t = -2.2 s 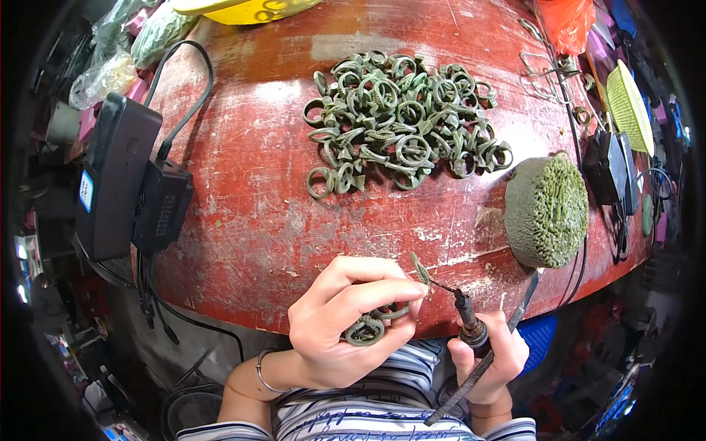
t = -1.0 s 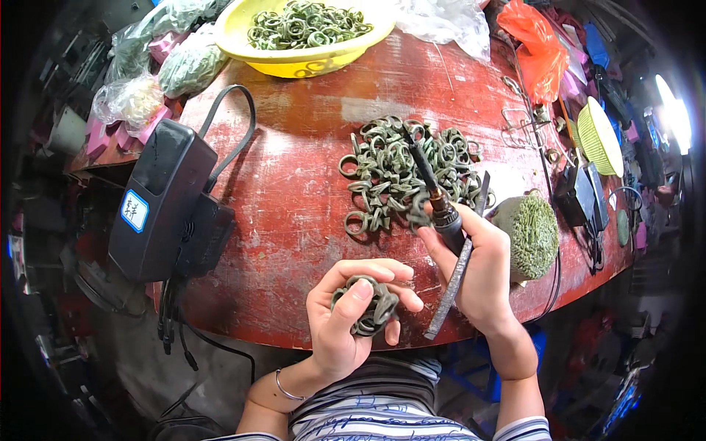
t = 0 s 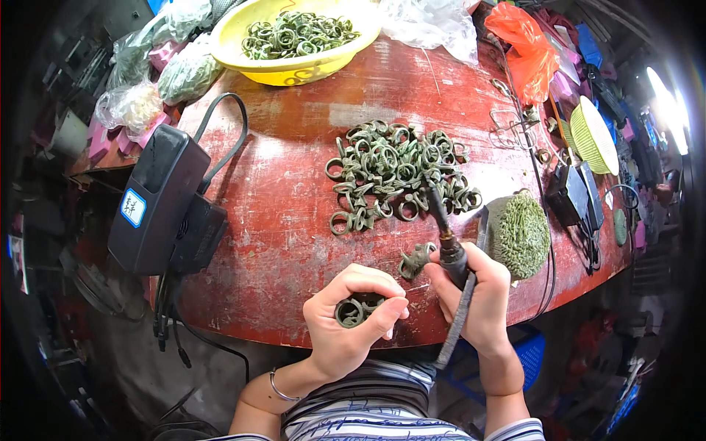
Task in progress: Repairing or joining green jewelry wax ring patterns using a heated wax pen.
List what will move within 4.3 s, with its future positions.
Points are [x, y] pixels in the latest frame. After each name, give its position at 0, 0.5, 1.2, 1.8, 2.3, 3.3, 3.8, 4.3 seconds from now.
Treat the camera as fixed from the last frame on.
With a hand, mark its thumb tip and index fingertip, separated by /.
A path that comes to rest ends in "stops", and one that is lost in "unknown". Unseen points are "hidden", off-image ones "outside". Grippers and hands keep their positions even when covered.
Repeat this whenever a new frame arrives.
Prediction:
heated wax pen: [449, 245] [455, 315] [463, 328] [456, 329] [457, 305] [418, 275] [444, 283] [440, 280]
flat metal file knife: [469, 289] [468, 334] [478, 355] [474, 355] [463, 342] [440, 314] [461, 319] [454, 321]
handful of green wax rings: [357, 310] [368, 313] [373, 324] [369, 321] [350, 305] [338, 311] [340, 316] [343, 324]
green wax ring: [424, 255] [422, 302] [417, 283] [415, 282] [389, 303] hidden hidden hidden
left hand: [399, 305]/[396, 293] [409, 308]/[408, 291] [408, 311]/[409, 292] [404, 308]/[402, 288] [374, 298]/[374, 283] [360, 301]/[363, 299] [379, 310]/[367, 308] [387, 323]/[369, 315]
right hand: [429, 273]/[436, 259] [415, 334]/[421, 305] [435, 344]/[453, 327] [425, 348]/[452, 329] [422, 325]/[446, 291] [400, 298]/[413, 274] [424, 298]/[442, 287] [425, 292]/[443, 287]

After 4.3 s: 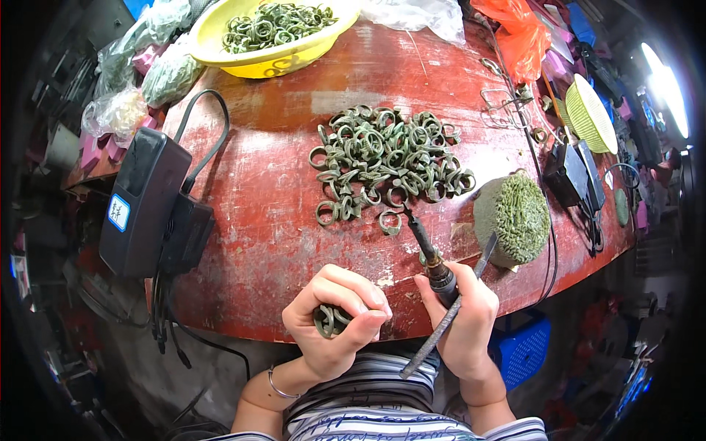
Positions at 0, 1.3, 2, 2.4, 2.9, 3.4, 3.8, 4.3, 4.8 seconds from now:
heated wax pen: [436, 268] [458, 327] [455, 325] [464, 325] [467, 319] [452, 291] [457, 275] [469, 291] [465, 307]
flat metal file knife: [452, 311] [476, 352] [475, 349] [478, 349] [480, 348] [463, 326] [468, 317] [475, 325] [469, 338]
handful of green wax rings: [332, 320] [359, 313] [361, 314] [360, 312] [372, 319] [340, 299] [366, 308] [396, 295] [378, 317]
green wax ring: hidden [411, 289] [411, 289] [411, 288] [416, 279] [377, 300] hidden hidden hidden
brighter green wax ring: [409, 254] [409, 254] [409, 254] [409, 254] [409, 254] [409, 254] [413, 273] [423, 285] [421, 292]
left hand: [377, 317]/[359, 309] [407, 307]/[392, 284] [408, 302]/[395, 280] [408, 301]/[397, 279] [410, 306]/[407, 283] [360, 299]/[364, 276] [410, 305]/[396, 285] [414, 283]/[417, 266] [417, 301]/[415, 283]
right hand: [420, 281]/[440, 275] [427, 346]/[453, 326] [429, 341]/[454, 323] [435, 343]/[455, 324] [439, 337]/[457, 318] [421, 298]/[444, 261] [421, 290]/[436, 277] [429, 299]/[442, 283] [421, 315]/[438, 291]

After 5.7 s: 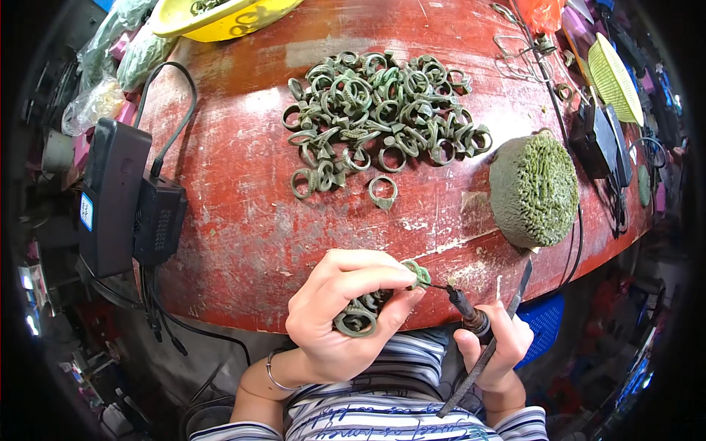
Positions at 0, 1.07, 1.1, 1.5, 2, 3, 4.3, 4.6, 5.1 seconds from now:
heated wax pen: hidden [485, 315] [485, 314] [474, 313] [461, 304] [457, 307] [453, 247] [471, 260] [480, 278]
flat metal file knife: hidden [496, 347] [496, 346] [490, 344] [483, 341] [478, 344] [495, 299] [502, 303] [496, 322]
handful of green wax rings: [361, 314] [360, 321] [360, 322] [363, 326] [344, 324] [348, 326] [358, 294] [357, 288] [345, 299]
brighter green wax ring: [416, 275] [417, 269] [416, 268] [415, 265] [390, 263] [391, 263] hidden hidden hidden
green wax ring: [383, 193] [383, 193] [383, 193] [383, 193] [383, 193] [383, 193] [419, 273] [422, 282] [413, 274]
left hand: [412, 288]/[406, 272] [405, 294]/[408, 279] [405, 296]/[409, 282] [405, 300]/[414, 290] [384, 295]/[385, 281] [384, 297]/[388, 283] [410, 290]/[418, 264] [407, 294]/[412, 265] [403, 290]/[399, 263]

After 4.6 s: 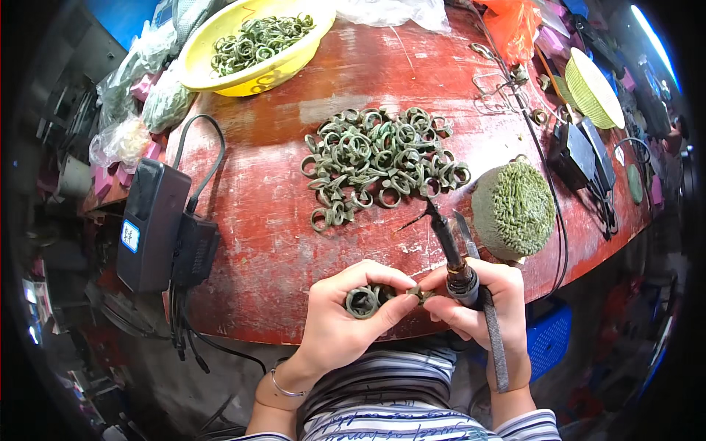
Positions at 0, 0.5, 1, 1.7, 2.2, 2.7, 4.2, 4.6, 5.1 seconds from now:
heated wax pen: [458, 271] [468, 285] [462, 319] [462, 319] [472, 317] [466, 316] [470, 254] [484, 285] [472, 309]
flat metal file knife: [488, 303] [486, 321] [484, 345] [484, 344] [489, 344] [485, 345] [484, 298] [488, 316] [489, 337]
handful of green wax rings: [367, 300] [358, 309] [359, 310] [362, 316] [364, 319] [368, 323] [381, 266] [378, 303] [377, 307]
green wax ring: [420, 293] [413, 287] [406, 281] [406, 278] [406, 276] [405, 274] hidden hidden hidden
green wax ring: [389, 196] [389, 196] [389, 196] [389, 196] [389, 196] [389, 196] [406, 249] [437, 283] [422, 281]
left hand: [408, 303]/[410, 279] [405, 300]/[400, 277] [404, 300]/[389, 281] unknown
right hand: [424, 308]/[426, 282] [429, 314]/[449, 267] [436, 340]/[464, 318] [437, 338]/[464, 317] [444, 337]/[465, 318] [437, 337]/[463, 315] [436, 280]/[438, 258] [431, 306]/[440, 290] [436, 334]/[461, 287]

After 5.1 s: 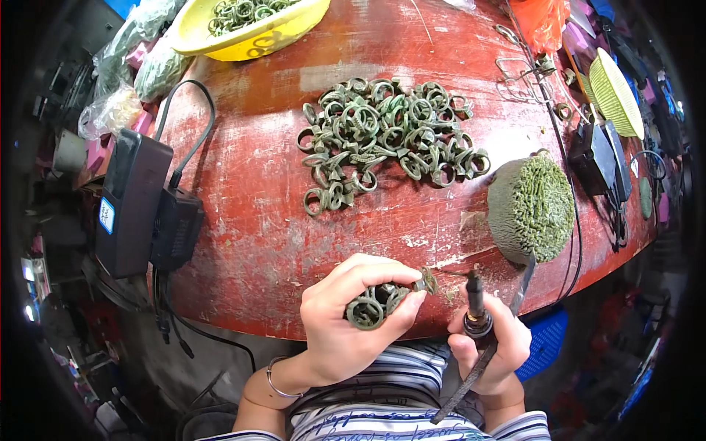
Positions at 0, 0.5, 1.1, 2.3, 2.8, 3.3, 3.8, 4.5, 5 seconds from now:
heated wax pen: [477, 314] [472, 324] hidden [472, 319] [500, 287] [444, 235] [426, 202] [469, 198] [432, 231]
flat metal file knife: [491, 347] [491, 352] hidden [493, 350] [503, 326] [472, 286] [452, 254] [487, 266] [457, 283]
handful of green wax rings: [373, 306] [373, 309] [372, 310] [389, 326] [344, 293] [338, 280] [298, 260] outside hidden
green wax ring: [427, 282] [424, 275] [424, 274] [418, 266] [392, 279] hidden hidden hidden hidden
green wax ring: hidden hidden hidden hidden hidden [419, 221] [409, 214] [416, 268] [416, 268]
green wax ring: hidden hidden hidden hidden hidden [338, 337] [342, 334] [342, 334] [367, 307]
left hand: [415, 292]/[410, 274] [414, 293]/[406, 269] [407, 293]/[405, 273] [408, 305]/[417, 278] [370, 284]/[376, 260] [348, 258]/[367, 237] [312, 232]/[327, 216] outside [371, 304]/[358, 299]
right hand: [434, 338]/[467, 289] [440, 341]/[470, 321] unknown

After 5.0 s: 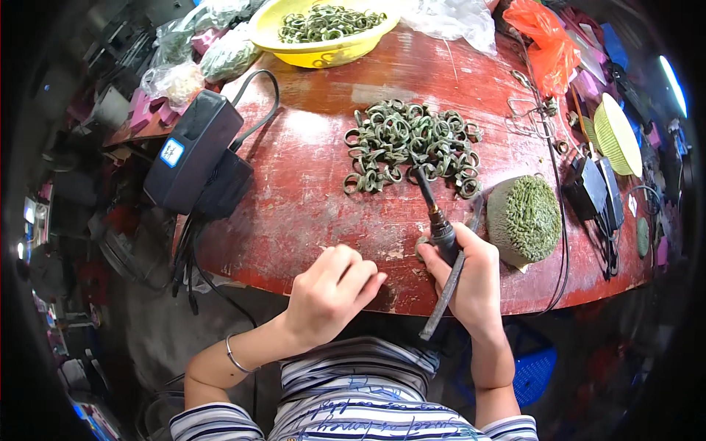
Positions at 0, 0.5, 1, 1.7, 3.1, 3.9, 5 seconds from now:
heated wax pen: [439, 224] [483, 273] [470, 293] [463, 316] [461, 316] [457, 309] [460, 198]
flat metal file knife: [456, 270] [491, 312] [467, 330] [477, 343] [478, 340] [475, 337] [469, 245]
green wax ring: [422, 248] [429, 263] [435, 278] [416, 260] [414, 256] [411, 243] hidden
green wax ring: [378, 279] [398, 263] [378, 281] [376, 284] [372, 281] [372, 290] [362, 264]
left hand: [381, 281]/[372, 270] [424, 255]/[423, 239] [416, 281]/[423, 244] [410, 281]/[406, 255] [406, 276]/[402, 250] [402, 279]/[413, 254] [398, 259]/[404, 249]
right hand: [424, 248]/[435, 245] [450, 283]/[463, 263] [423, 302]/[438, 282] [433, 331]/[460, 313] [432, 327]/[463, 314] [428, 324]/[459, 307] [454, 212]/[456, 201]

